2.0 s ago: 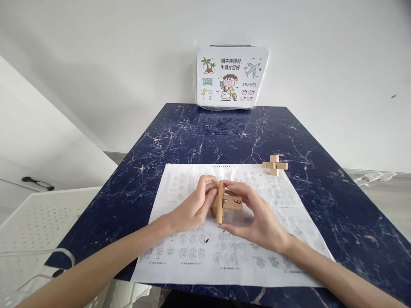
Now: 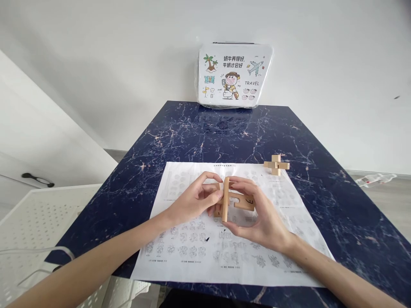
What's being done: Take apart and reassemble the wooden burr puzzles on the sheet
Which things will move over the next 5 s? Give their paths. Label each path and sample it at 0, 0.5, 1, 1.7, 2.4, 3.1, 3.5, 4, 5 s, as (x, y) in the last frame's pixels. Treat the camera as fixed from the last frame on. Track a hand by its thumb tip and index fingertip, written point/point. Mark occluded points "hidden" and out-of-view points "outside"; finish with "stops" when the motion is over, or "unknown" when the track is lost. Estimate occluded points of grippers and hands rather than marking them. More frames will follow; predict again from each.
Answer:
flat-slat wooden burr puzzle: (230, 199) (232, 203) (232, 204) (232, 204) (211, 165) (210, 167) (214, 172) (219, 178) (226, 195)
flat notched wooden piece marked 1: (218, 210) (218, 210) (218, 210) (218, 210) (217, 200) (222, 203) (243, 178) (239, 189) hidden
left hand: (225, 192)/(224, 186) (226, 196)/(224, 186) (228, 196)/(226, 189) (228, 196)/(227, 190) (208, 168)/(209, 173) (211, 174)/(217, 173) (218, 181)/(223, 180) (222, 187)/(226, 185) (228, 204)/(240, 207)
right hand: (224, 221)/(230, 187) (227, 224)/(230, 191) (226, 224)/(232, 192) (225, 224)/(234, 190) (225, 213)/(220, 199) (223, 219)/(224, 199) (252, 180)/(242, 176) (246, 197)/(234, 177) (229, 220)/(230, 178)

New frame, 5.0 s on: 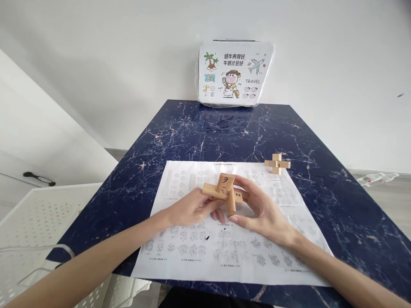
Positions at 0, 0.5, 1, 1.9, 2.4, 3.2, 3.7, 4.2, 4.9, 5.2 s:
flat-slat wooden burr puzzle: (227, 193) (227, 197) (228, 201) (248, 183) (289, 190) stops
left hand: (228, 202)/(240, 206) (228, 208)/(243, 217) unknown
right hand: (229, 219)/(230, 176) (226, 225)/(227, 178) (223, 230)/(225, 180) (239, 201)/(244, 167) (273, 199)/(292, 171) (297, 236)/(293, 231) (288, 233)/(278, 221) (283, 236)/(272, 230) (280, 237)/(270, 237) (280, 238)/(270, 238)

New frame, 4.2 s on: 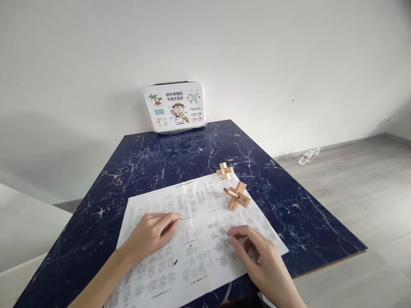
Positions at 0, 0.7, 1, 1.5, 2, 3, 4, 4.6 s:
right hand: (233, 239)/(229, 237) (233, 241)/(229, 244) (233, 242)/(229, 245) (233, 241)/(229, 245) (233, 241)/(229, 245) (232, 242)/(229, 245) (207, 219)/(204, 212) (223, 176)/(234, 177)

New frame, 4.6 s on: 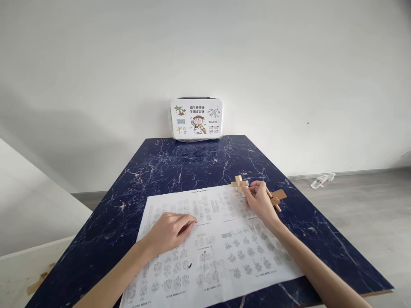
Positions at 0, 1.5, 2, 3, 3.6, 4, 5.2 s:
pale square-bar wooden burr puzzle: (240, 183) (195, 213) (194, 212) (194, 215) (196, 216) (196, 213) (194, 210)
left hand: (193, 224)/(197, 226) (197, 223)/(198, 203) (198, 224)/(196, 202) (198, 224)/(198, 205) (200, 229)/(200, 205) (201, 229)/(200, 204) (198, 220)/(197, 201)
right hand: (242, 185)/(251, 188) (201, 216)/(200, 212) (200, 215)/(199, 212) (201, 213)/(202, 213) (202, 209)/(209, 220) (204, 207)/(208, 218) (200, 218)/(203, 220)

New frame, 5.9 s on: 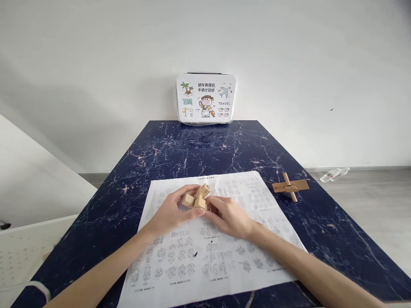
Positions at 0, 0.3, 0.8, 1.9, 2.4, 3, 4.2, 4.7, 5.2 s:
pale square-bar wooden burr puzzle: (196, 198) (194, 195) (192, 193) (196, 205) (193, 203) (196, 199) (199, 196) (194, 199) (175, 191)
left hand: (205, 209)/(205, 188) (195, 196)/(201, 185) (195, 191)/(195, 182) (191, 191)/(204, 201) (184, 184)/(199, 194) (193, 189)/(186, 179) (202, 208)/(196, 184) (203, 206)/(201, 190) (181, 190)/(177, 184)
right hand: (202, 212)/(211, 216) (199, 219)/(200, 218) (205, 202)/(204, 195) (206, 208)/(198, 200) (205, 213)/(199, 205) (209, 198)/(204, 195) (205, 204)/(204, 196) (207, 205)/(197, 197) (207, 206)/(198, 198)

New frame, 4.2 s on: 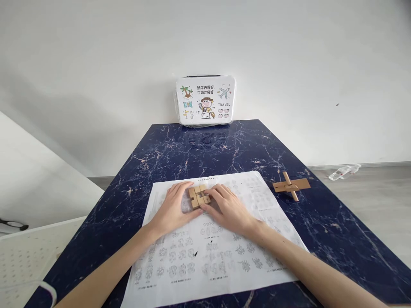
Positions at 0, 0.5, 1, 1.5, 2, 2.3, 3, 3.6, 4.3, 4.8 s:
flat-slat wooden burr puzzle: (291, 186) (291, 186) (291, 186) (291, 186) (295, 186) (270, 174) (202, 204) (200, 203) (195, 203) (195, 203)
pale square-bar wooden burr puzzle: (198, 197) (193, 200) (176, 192) (161, 187) (157, 189) stops
left hand: (202, 209)/(196, 185) (203, 207)/(200, 191) (182, 191)/(178, 186) (168, 185)/(164, 183) (178, 187)/(174, 178) (183, 190)/(181, 183) (199, 211)/(201, 196) (195, 200)/(198, 196) (202, 220)/(199, 185) (199, 220)/(199, 185)
right hand: (204, 205)/(204, 197) (207, 206)/(197, 198) (207, 207)/(197, 199) (217, 200)/(208, 191) (284, 185)/(290, 174) (266, 174)/(267, 169) (201, 208)/(200, 187) (212, 192)/(202, 189) (207, 196)/(206, 199) (207, 198)/(207, 202)

